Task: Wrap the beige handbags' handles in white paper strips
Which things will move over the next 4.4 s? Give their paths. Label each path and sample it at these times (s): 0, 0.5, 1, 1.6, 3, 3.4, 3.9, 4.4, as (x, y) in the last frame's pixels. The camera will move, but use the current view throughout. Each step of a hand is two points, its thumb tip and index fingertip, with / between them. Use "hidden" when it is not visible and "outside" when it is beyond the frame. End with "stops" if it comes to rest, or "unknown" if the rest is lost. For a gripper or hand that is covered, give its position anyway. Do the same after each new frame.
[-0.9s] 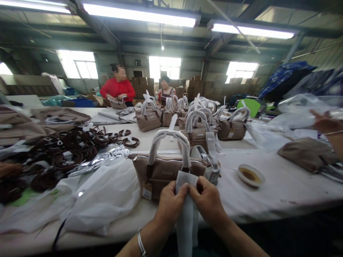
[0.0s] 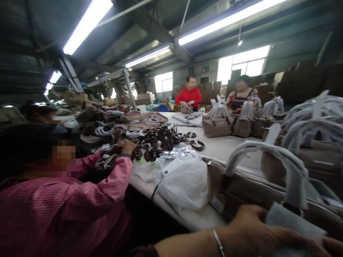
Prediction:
white paper strip: (295, 227) outside outside (294, 256) (283, 247) (284, 244) (284, 238) (283, 241)
left hand: (315, 243)/(295, 230) (305, 232)/(292, 227) (304, 230)/(289, 224) (300, 229)/(291, 228) (307, 228)/(299, 235) (307, 227)/(295, 234) (306, 227)/(292, 230) (302, 224)/(292, 229)

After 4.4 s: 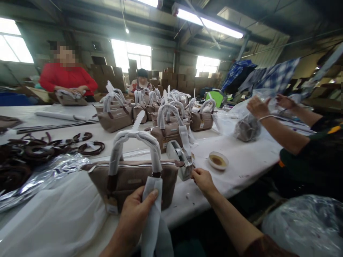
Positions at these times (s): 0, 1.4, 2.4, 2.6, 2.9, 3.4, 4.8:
white paper strip: (152, 214) (149, 223) (151, 226) (149, 224) (149, 224) (150, 223) (155, 222)
left hand: (159, 190)/(158, 194) (156, 190)/(156, 194) (156, 192)/(157, 198) (154, 192)/(156, 194) (155, 191)/(156, 193) (155, 194)/(158, 196) (156, 221)/(158, 217)
right hand: (192, 173)/(192, 178) (153, 193)/(156, 200) (149, 181)/(162, 192) (155, 186)/(158, 194) (159, 187)/(160, 190) (157, 185)/(163, 190) (160, 220)/(160, 213)

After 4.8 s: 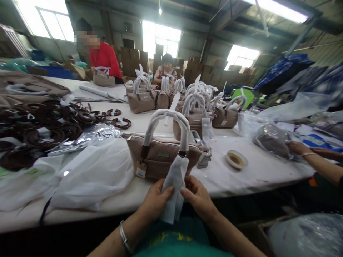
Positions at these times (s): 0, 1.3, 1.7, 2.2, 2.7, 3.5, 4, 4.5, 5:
white paper strip: (175, 188) (175, 188) (176, 188) (173, 185) (172, 184) (175, 181) (173, 180) stops
left hand: (175, 187)/(175, 186) (175, 189)/(176, 193) (178, 196)/(179, 198) (174, 189)/(174, 191) (174, 188)/(173, 189) (175, 192)/(175, 193) (167, 192)/(163, 182) (166, 192)/(166, 186) (168, 193)/(166, 185)
right hand: (181, 186)/(179, 182) (181, 198)/(177, 189) (176, 174)/(175, 178) (217, 151)/(212, 154) (210, 152)/(208, 155) (177, 199)/(173, 203) (170, 187)/(169, 194) (168, 191)/(161, 187) (169, 192)/(159, 187)

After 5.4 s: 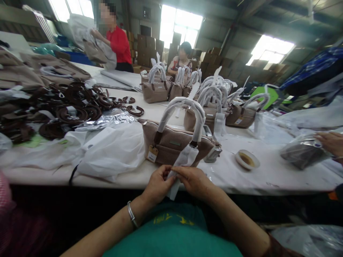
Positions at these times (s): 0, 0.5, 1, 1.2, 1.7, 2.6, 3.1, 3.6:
white paper strip: (181, 167) (181, 168) (181, 170) (181, 171) (182, 171) (182, 174) (182, 174) (181, 172)
left hand: (178, 176)/(176, 170) (180, 178)/(178, 175) (181, 180)/(178, 177) (182, 181)/(179, 177) (182, 183)/(181, 178) (176, 172)/(179, 177) (171, 166)/(170, 165) (180, 174)/(177, 180)
right hand: (179, 177)/(170, 170) (181, 177)/(172, 162) (180, 176)/(174, 161) (180, 176)/(175, 161) (177, 174)/(177, 161) (181, 179)/(178, 177) (180, 178)/(178, 176) (182, 177)/(180, 181)

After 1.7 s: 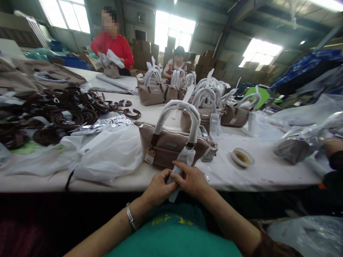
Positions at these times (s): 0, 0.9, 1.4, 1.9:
left hand: (179, 183)/(179, 178) (173, 172)/(176, 177) (168, 167)/(168, 166) (177, 174)/(175, 181)
right hand: (174, 174)/(174, 162) (178, 179)/(176, 178) (177, 178)/(175, 177) (179, 177)/(178, 181)

